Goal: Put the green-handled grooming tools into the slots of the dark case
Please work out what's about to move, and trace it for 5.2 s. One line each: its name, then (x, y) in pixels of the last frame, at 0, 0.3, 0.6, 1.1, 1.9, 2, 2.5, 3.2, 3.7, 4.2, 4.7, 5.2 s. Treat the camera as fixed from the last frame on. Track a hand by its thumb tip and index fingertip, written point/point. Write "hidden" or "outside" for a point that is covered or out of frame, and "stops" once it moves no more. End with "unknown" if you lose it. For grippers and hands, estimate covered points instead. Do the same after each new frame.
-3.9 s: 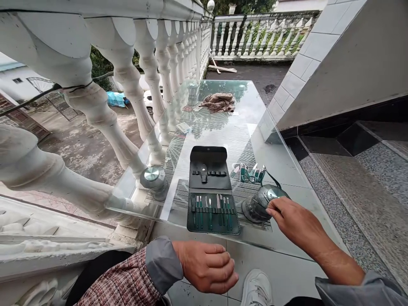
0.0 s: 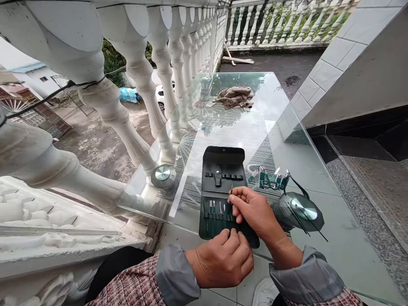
thin green-handled grooming tool: (231, 194) (229, 197) (230, 199) (231, 210) hidden hidden hidden hidden hidden hidden hidden hidden
thin green-handled grooming tool: (300, 222) (300, 222) (300, 222) (300, 222) (300, 222) (300, 222) (294, 212) (287, 199) (259, 196) (251, 200) (248, 199) (248, 204)
right hand: (229, 195)/(229, 197) (228, 198)/(227, 189) (233, 195)/(228, 188) (232, 201)/(226, 201) (270, 190)/(263, 183) (293, 187)/(290, 186) (292, 209)/(298, 218) (287, 198)/(284, 195) (255, 196)/(254, 201) (248, 196)/(253, 203) (248, 197)/(255, 206) (248, 198)/(258, 210)

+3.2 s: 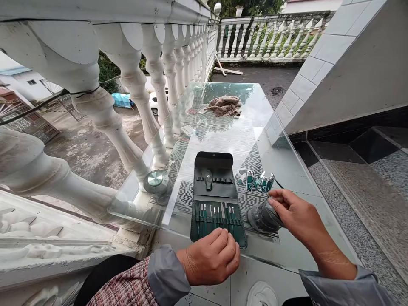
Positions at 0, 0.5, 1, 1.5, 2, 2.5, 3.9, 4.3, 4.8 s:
thin green-handled grooming tool: (270, 201) (245, 198) (238, 202) (236, 202) (236, 207) (235, 214) (251, 238) (248, 232) (261, 233)
right hand: (271, 200)/(269, 197) (242, 198)/(242, 203) (236, 198)/(240, 205) (236, 200)/(243, 208) (237, 201)/(245, 212) (235, 207)/(242, 216) (261, 251)/(247, 240) (257, 248)/(244, 237) (256, 233)/(248, 220)

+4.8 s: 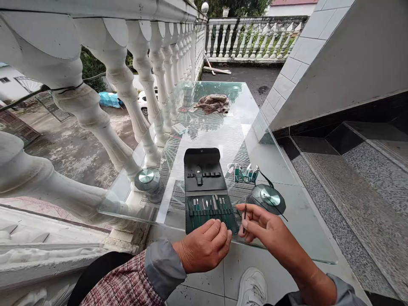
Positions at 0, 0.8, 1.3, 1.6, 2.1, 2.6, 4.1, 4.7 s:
thin green-handled grooming tool: (245, 218) (215, 197) (214, 192) (213, 194) hidden hidden hidden hidden
thin green-handled grooming tool: (279, 212) (279, 212) (279, 212) (279, 212) (279, 212) (279, 212) (234, 215) (239, 225)
right hand: (241, 219)/(235, 208) (216, 192)/(214, 183) (214, 191)/(209, 181) (213, 191)/(207, 184) (213, 200)/(209, 202) (280, 201)/(283, 204) (243, 228)/(234, 224) (248, 236)/(249, 235)

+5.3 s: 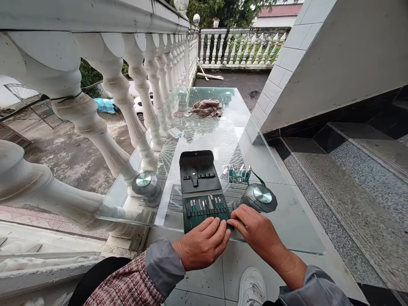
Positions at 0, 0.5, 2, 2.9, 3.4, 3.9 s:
thin green-handled grooming tool: (228, 221) (228, 220) (237, 206) (215, 210) (214, 229) (217, 227)
left hand: (222, 247)/(230, 234) (223, 246)/(231, 233) (222, 250)/(231, 235) (221, 258)/(226, 250) (211, 233)/(216, 226) (203, 225)/(208, 226)
right hand: (232, 218)/(236, 223) (231, 218)/(236, 223) (241, 205)/(241, 208) (217, 209)/(216, 207) (219, 232)/(221, 233) (238, 231)/(228, 226)

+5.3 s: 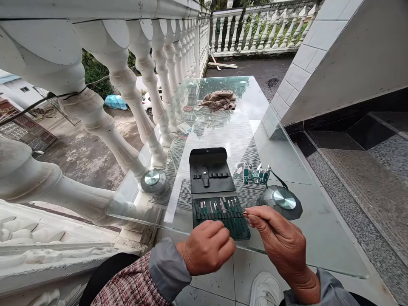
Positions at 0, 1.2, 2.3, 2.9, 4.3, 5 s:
thin green-handled grooming tool: (241, 213) (209, 228) (215, 231) (209, 228) (208, 224) (206, 223)
left hand: (234, 247)/(228, 246) (223, 261)/(221, 258) (223, 270)/(234, 261) (222, 267)/(224, 264) (208, 265)/(212, 253) (203, 247)/(206, 244)
right hand: (252, 216)/(246, 213) (218, 249)/(210, 247) (229, 247)/(220, 243) (220, 250)/(211, 244) (215, 242)/(213, 244) (214, 231)/(216, 236)

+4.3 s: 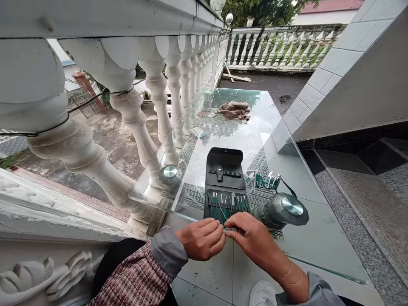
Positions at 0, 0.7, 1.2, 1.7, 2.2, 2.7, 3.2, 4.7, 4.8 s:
left hand: (223, 247)/(227, 238) (218, 232)/(220, 231) (214, 223)/(222, 220) (222, 227)/(227, 223) (225, 229)/(230, 225) (221, 218)/(228, 214) (233, 234)/(228, 224) (241, 261)/(235, 247) (242, 264)/(236, 248)
right hand: (229, 230)/(227, 231) (228, 221)/(230, 225) (231, 210)/(234, 210) (247, 219)/(242, 217) (239, 219)/(237, 216) (245, 215)/(238, 208) (233, 222)/(236, 228) (262, 201)/(260, 204) (261, 202)/(259, 204)

